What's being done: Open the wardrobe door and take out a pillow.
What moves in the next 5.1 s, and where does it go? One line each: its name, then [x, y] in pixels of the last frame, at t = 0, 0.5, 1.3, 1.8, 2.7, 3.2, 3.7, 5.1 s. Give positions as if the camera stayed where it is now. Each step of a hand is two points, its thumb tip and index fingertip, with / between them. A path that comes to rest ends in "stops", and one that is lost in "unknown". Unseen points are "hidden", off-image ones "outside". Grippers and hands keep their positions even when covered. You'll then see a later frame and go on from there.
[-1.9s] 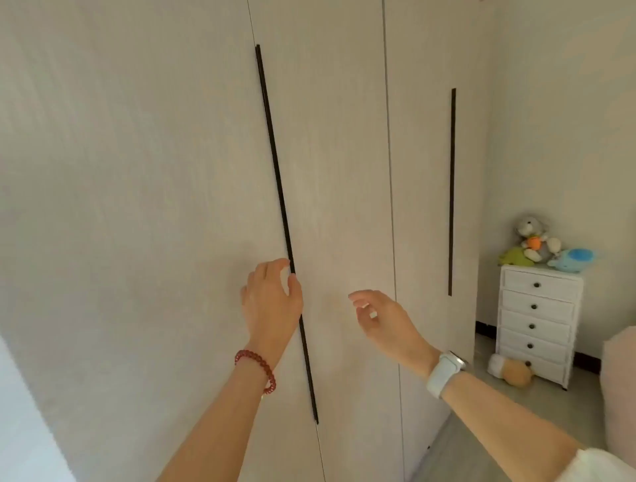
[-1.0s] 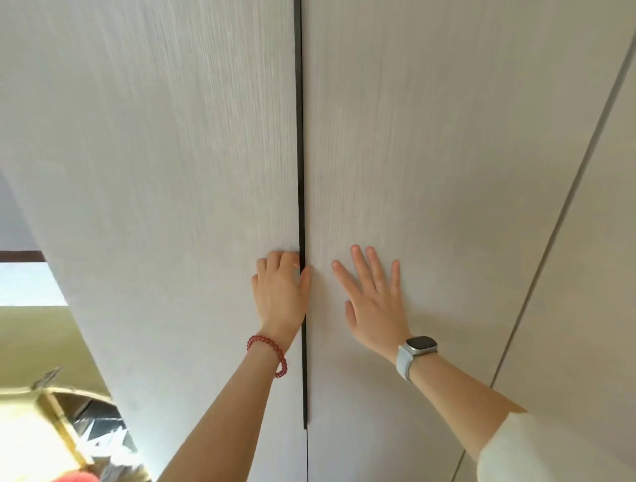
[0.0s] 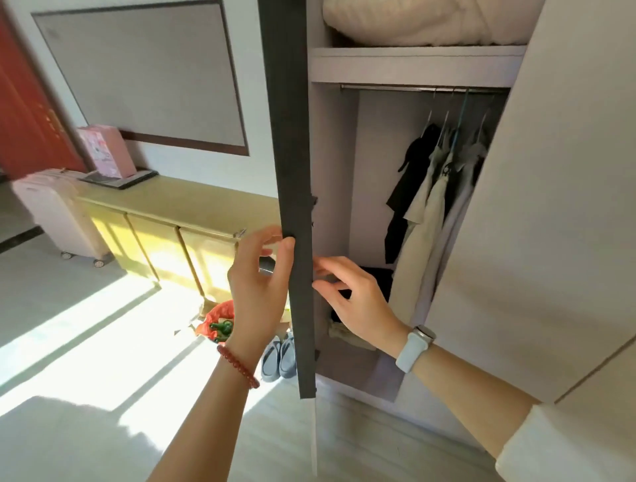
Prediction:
wardrobe door with long black handle: [296, 219] [221, 211] [311, 173] stops
plain light wood wardrobe door: [552, 238] [552, 238] outside [630, 210] outside outside stops
Hello Kitty print pillow: [427, 20] [427, 20] [427, 20] [427, 20] [427, 20] [427, 20] outside outside
left hand: [291, 236]/[289, 226] [256, 281]/[244, 255] [504, 162]/[503, 127] [520, 216]/[576, 169] outside outside [523, 8]/outside outside
right hand: [314, 280]/[307, 256] [307, 289]/[294, 272] [532, 203]/[525, 180] [540, 249]/[561, 215] outside outside [579, 8]/outside outside

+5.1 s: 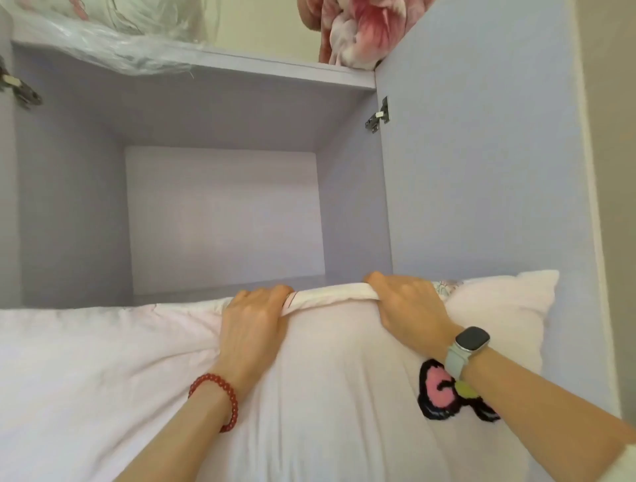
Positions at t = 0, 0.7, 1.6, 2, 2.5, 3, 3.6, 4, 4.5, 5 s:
wardrobe door with long black handle: outside outside outside outside outside outside outside outside [170, 453] [159, 452]
plain light wood wardrobe door: [487, 189] [487, 189] [378, 396] [354, 383] [341, 429] stops
Hello Kitty print pillow: [298, 378] outside outside outside outside outside outside outside outside outside
left hand: [270, 313]/[284, 304] outside outside outside outside outside outside outside outside outside
right hand: [391, 300]/[376, 290] outside outside/[329, 470] outside outside outside outside outside outside outside

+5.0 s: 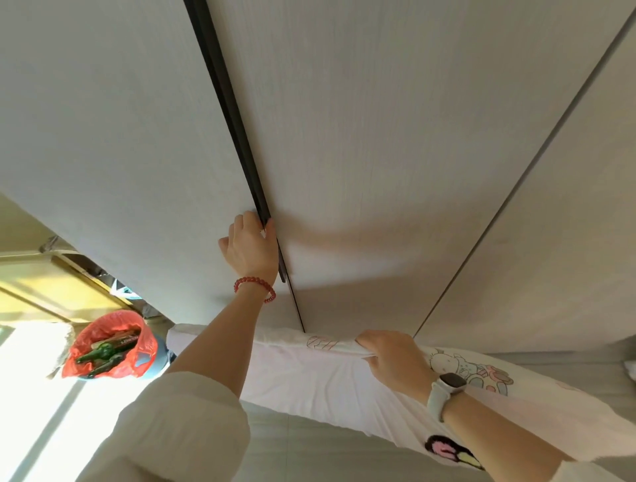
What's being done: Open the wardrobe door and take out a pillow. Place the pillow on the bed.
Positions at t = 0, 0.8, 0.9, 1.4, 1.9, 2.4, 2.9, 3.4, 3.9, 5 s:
wardrobe door with long black handle: [124, 149] [156, 215] [156, 215] [156, 215] hidden hidden hidden hidden hidden hidden
Hello Kitty print pillow: [363, 386] [262, 421] [204, 445] outside hidden hidden hidden hidden hidden hidden
left hand: [263, 220]/[260, 230] [209, 418]/[204, 387] [153, 449]/[144, 417] outside unknown
right hand: [371, 349]/[369, 355] [268, 384]/[254, 388] [215, 406]/[204, 412] outside unknown

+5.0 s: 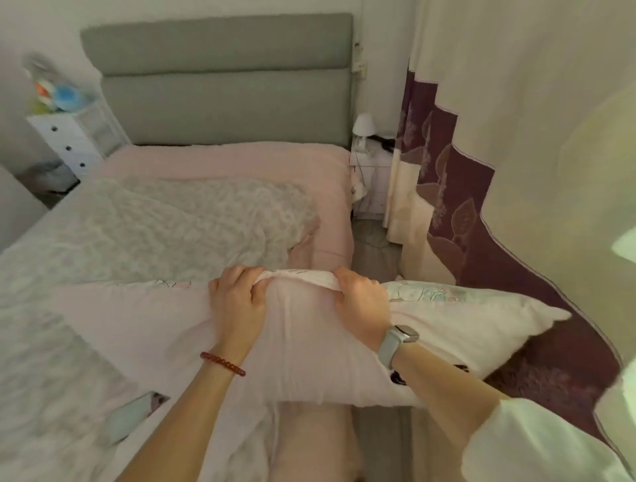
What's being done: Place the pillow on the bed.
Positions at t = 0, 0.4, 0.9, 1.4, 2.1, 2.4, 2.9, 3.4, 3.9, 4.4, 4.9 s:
Hello Kitty print pillow: [303, 338] [309, 221] [322, 187] [296, 123] [281, 170] [284, 182] [284, 182] [282, 178] [288, 179] stops
left hand: [262, 280]/[264, 277] [292, 150]/[293, 148] [301, 111]/[301, 112] [274, 64]/[275, 64] [264, 139]/[255, 147] [264, 148]/[257, 162] [263, 149]/[253, 160] [276, 147]/[263, 151] [288, 144]/[274, 144] [289, 147]/[278, 154] [333, 225]/[328, 238]
right hand: [342, 289]/[333, 275] [350, 159]/[341, 153] [336, 113]/[332, 112] [306, 65]/[301, 63] [287, 118]/[285, 121] [281, 128]/[284, 128] [279, 127]/[282, 129] [289, 126]/[293, 132] [298, 128]/[294, 123] [295, 134]/[291, 135] [306, 199]/[301, 207]

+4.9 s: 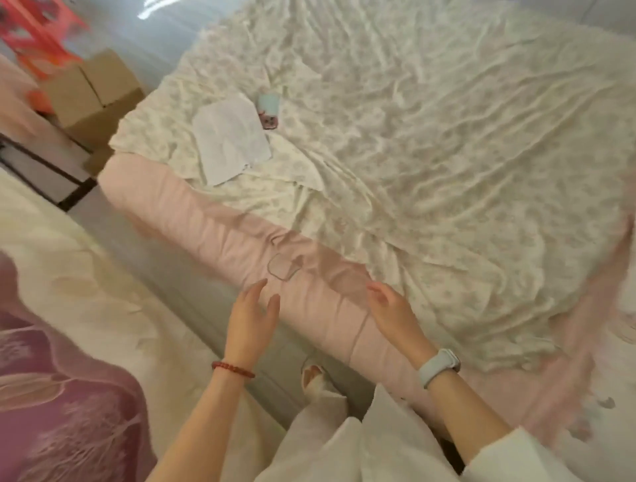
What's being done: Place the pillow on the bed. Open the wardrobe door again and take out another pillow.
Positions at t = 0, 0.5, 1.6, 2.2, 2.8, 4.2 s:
left hand: [276, 297]/[265, 280] [87, 272]/[82, 267] outside outside outside outside
right hand: [367, 289]/[363, 281] [182, 228]/[181, 230] outside outside outside outside

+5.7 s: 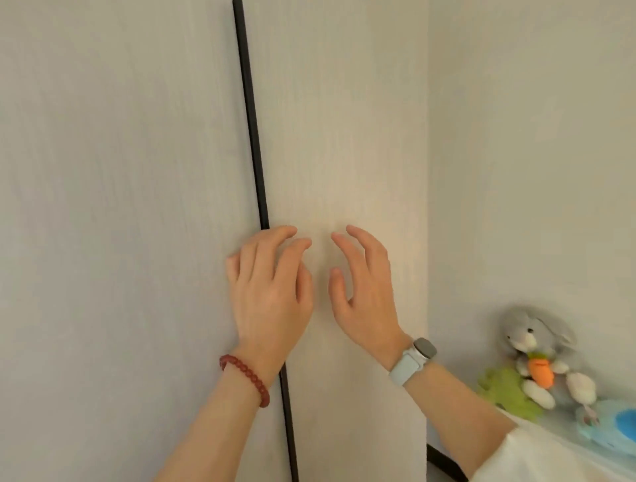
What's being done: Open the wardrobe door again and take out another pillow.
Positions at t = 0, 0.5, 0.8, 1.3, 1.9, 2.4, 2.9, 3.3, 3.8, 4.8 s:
wardrobe door with long black handle: [129, 238] [35, 326] [45, 356] outside hidden hidden hidden hidden hidden hidden
plain light wood wardrobe door: [348, 229] [348, 229] [348, 229] [348, 229] [348, 229] [348, 229] [361, 284] [393, 345] [536, 365] [625, 259]
left hand: [289, 254]/[301, 239] [267, 311]/[257, 299] [272, 319]/[269, 332] outside unknown
right hand: [336, 265]/[334, 233] [306, 273]/[303, 235] [318, 291]/[307, 249] outside unknown

